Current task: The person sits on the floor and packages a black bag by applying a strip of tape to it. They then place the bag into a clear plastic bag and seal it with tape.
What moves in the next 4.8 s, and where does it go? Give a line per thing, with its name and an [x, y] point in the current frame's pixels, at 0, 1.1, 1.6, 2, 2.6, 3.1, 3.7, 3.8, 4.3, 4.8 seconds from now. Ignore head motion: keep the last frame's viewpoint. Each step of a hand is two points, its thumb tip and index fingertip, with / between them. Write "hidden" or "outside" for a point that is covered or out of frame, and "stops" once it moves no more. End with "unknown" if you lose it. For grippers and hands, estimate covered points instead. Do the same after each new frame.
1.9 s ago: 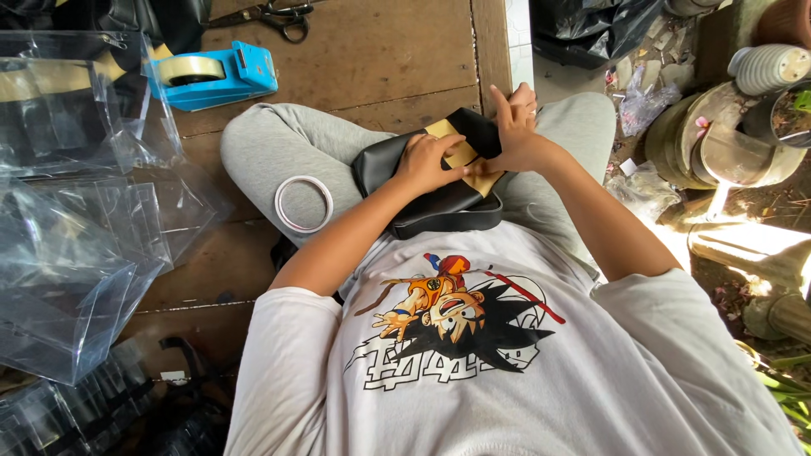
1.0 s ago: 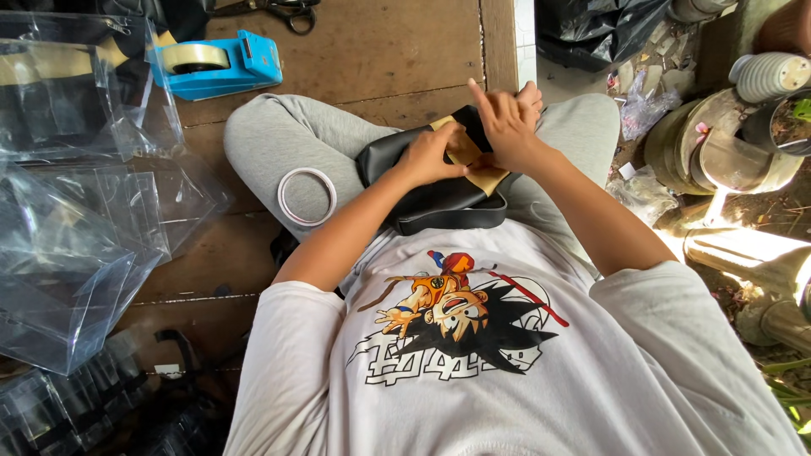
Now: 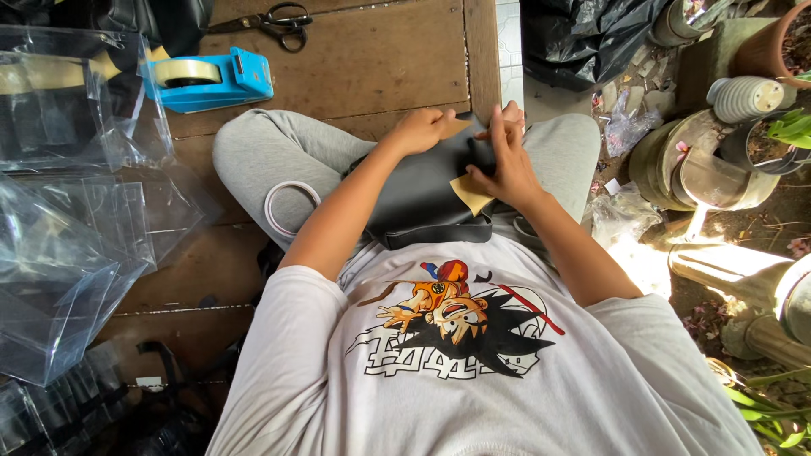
tan paper band: [468, 181] [464, 169] [466, 173] [469, 174] [462, 168] [457, 165] [461, 168] [465, 169] stops
left hand: [452, 109]/[444, 131] [465, 148]/[443, 137] [465, 160]/[449, 112] [463, 175]/[455, 139] [465, 188]/[462, 154] [463, 182]/[461, 145] [467, 181]/[463, 127] [467, 181]/[464, 120] [464, 183]/[462, 171] [461, 182]/[456, 179]
right hand: [469, 167]/[497, 107] [489, 187]/[526, 118] [471, 192]/[472, 113] [475, 180]/[481, 111] [468, 163]/[500, 107] [479, 166]/[486, 111] [464, 170]/[483, 116] [462, 172]/[491, 112] [481, 177]/[484, 116] [499, 173]/[485, 110]

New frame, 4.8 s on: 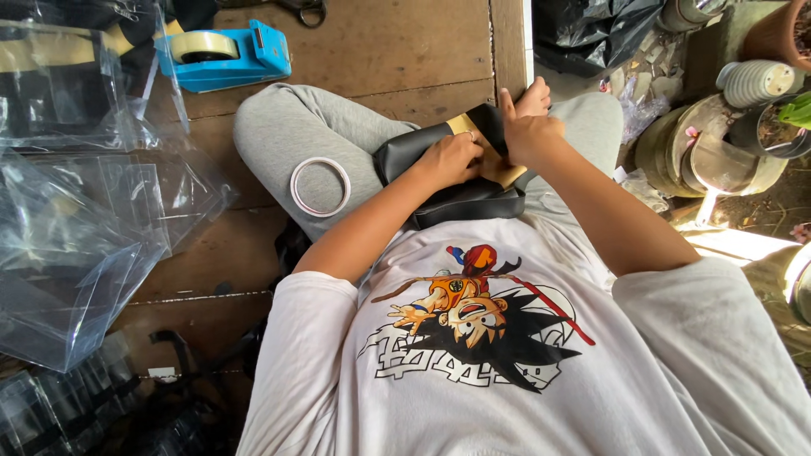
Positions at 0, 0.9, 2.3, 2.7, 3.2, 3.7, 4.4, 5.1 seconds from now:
black leather bag with handle: [450, 167] [473, 145] [482, 104] [469, 56] [459, 95] [458, 94] [456, 83] [461, 87]
tan paper band: [488, 152] [506, 127] [516, 100] [507, 58] [498, 96] [494, 98] [500, 78] [499, 80]
left hand: [479, 168]/[474, 165] [401, 187]/[424, 156] [430, 129]/[382, 107] [394, 72]/[355, 45] [391, 79]/[367, 88] [391, 71]/[382, 89] [382, 68]/[380, 77] [429, 82]/[369, 60]
right hand: [518, 157]/[505, 94] [531, 157]/[529, 116] [561, 100]/[578, 65] [549, 73]/[576, 34] [528, 54]/[530, 65] [524, 55]/[524, 74] [426, 122]/[447, 64] [420, 133]/[435, 88]

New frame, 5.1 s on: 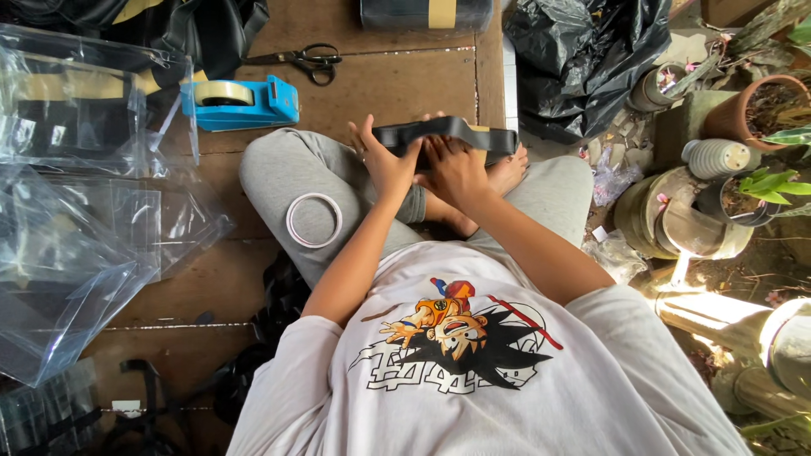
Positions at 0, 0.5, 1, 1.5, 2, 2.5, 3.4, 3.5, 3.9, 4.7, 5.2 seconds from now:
black leather bag with handle: [445, 141] [440, 129] [454, 123] [450, 126] [452, 130] [470, 118] [444, 138] [442, 138] [439, 139] [451, 139] [454, 139]
tan paper band: [478, 137] [483, 130] [488, 123] [487, 127] [483, 132] [503, 117] [454, 167] stops
left hand: [417, 134]/[366, 113] [397, 117]/[368, 113] [414, 126]/[375, 101] [410, 117]/[363, 113] [415, 125]/[392, 125] [379, 129]/[394, 118] [414, 131]/[383, 117] [413, 131]/[379, 119] [406, 129]/[377, 119] [421, 134]/[373, 123] [407, 140]/[395, 137]
right hand: [407, 177]/[423, 139] [430, 138]/[467, 85] [462, 118]/[471, 79] [421, 136]/[434, 92] [417, 173]/[418, 110] [424, 107]/[418, 110] [458, 100]/[477, 98] [457, 104]/[481, 102] [446, 114]/[472, 113] [464, 148]/[521, 105] [415, 188]/[418, 124]

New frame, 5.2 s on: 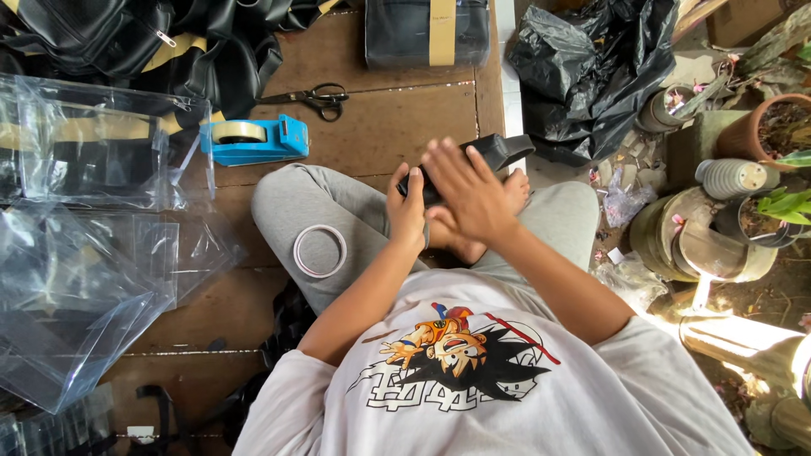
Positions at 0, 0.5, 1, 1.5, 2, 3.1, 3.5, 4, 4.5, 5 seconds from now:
black leather bag with handle: [459, 168] [456, 175] [453, 170] [443, 168] [426, 161] [459, 145] [444, 148] [446, 146] [440, 154] [439, 151]
tan paper band: [457, 200] [454, 202] [451, 203] [471, 189] [461, 174] [484, 153] [469, 156] [461, 153] [463, 154] [467, 142]
left hand: [413, 170]/[402, 166] [415, 170]/[403, 163] [416, 161]/[413, 154] [396, 163]/[395, 154] [363, 166]/[372, 157] [423, 134]/[420, 118] [404, 125]/[400, 124] [400, 131]/[395, 132] [399, 140]/[380, 135] [400, 145]/[384, 140]
right hand: [421, 217]/[423, 155] [449, 199]/[459, 139] [455, 181]/[463, 126] [544, 154]/[550, 127] [477, 130]/[470, 132] [498, 135]/[494, 116] [482, 139]/[474, 113] [444, 159]/[474, 113] [414, 210]/[409, 191] [411, 182]/[430, 133]

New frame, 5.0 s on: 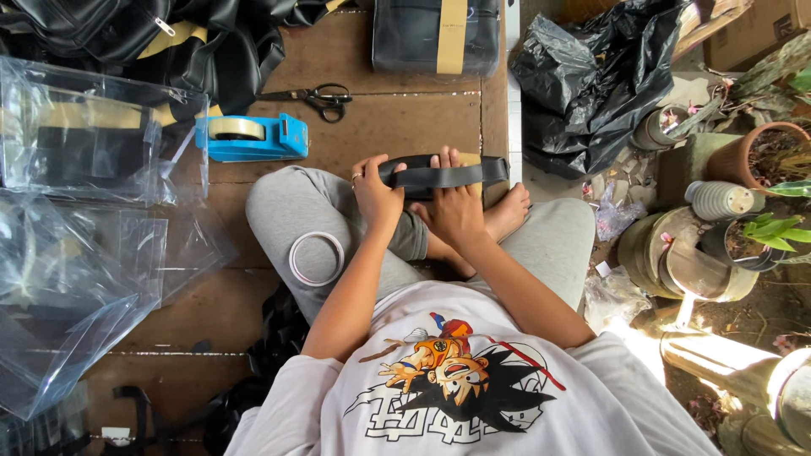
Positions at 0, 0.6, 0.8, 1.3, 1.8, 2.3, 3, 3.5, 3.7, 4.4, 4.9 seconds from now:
tan paper band: [470, 167] [473, 160] [471, 167] [465, 182] [457, 187] [456, 181] [469, 174] [463, 174] [467, 175] [461, 170] [470, 169]
left hand: [401, 165]/[384, 159] [400, 163]/[385, 166] [397, 161]/[388, 165] [396, 163]/[386, 157] [392, 159]/[356, 158] [390, 159]/[356, 161] [402, 159]/[376, 166] [405, 162]/[380, 168] [404, 155]/[369, 158] [397, 155]/[387, 160] [404, 158]/[340, 138]
right hand: [411, 204]/[433, 157] [418, 187]/[442, 139] [426, 183]/[448, 136] [596, 170]/[587, 147] [540, 156]/[521, 156] [524, 163]/[503, 159] [488, 147]/[492, 159] [477, 143]/[489, 169] [482, 147]/[492, 169] [478, 139]/[496, 159] [407, 156]/[399, 157]

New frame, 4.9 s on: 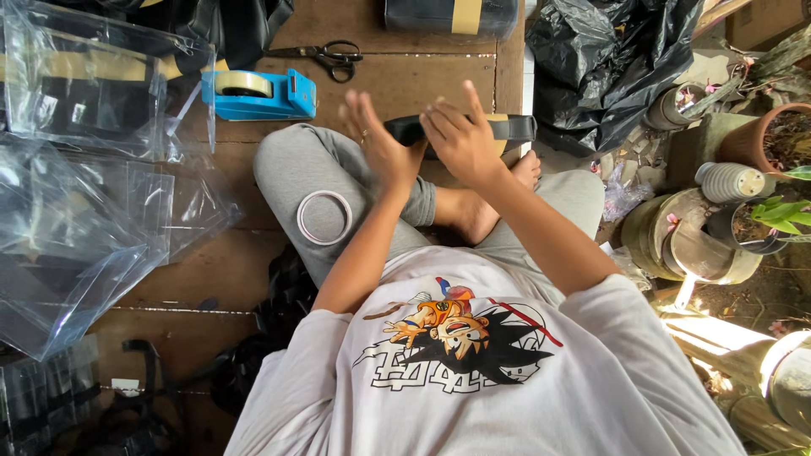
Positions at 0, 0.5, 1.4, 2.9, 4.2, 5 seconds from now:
black leather bag with handle: [459, 134] [473, 134] [460, 152] stops
tan paper band: [498, 132] [496, 140] [490, 150] stops
thin white tape roll: [324, 218] [324, 218] [330, 207] [434, 203] [423, 193] [433, 200]
left hand: [426, 121]/[362, 97] [419, 139]/[428, 117] [334, 244]/[325, 232] [440, 226]/[441, 217] [441, 218]/[435, 215] [431, 218]/[438, 217]
right hand: [431, 117]/[423, 118] [519, 96]/[518, 99] [478, 201]/[475, 173] [476, 191]/[479, 193] [441, 217]/[436, 216] [438, 220]/[435, 214]

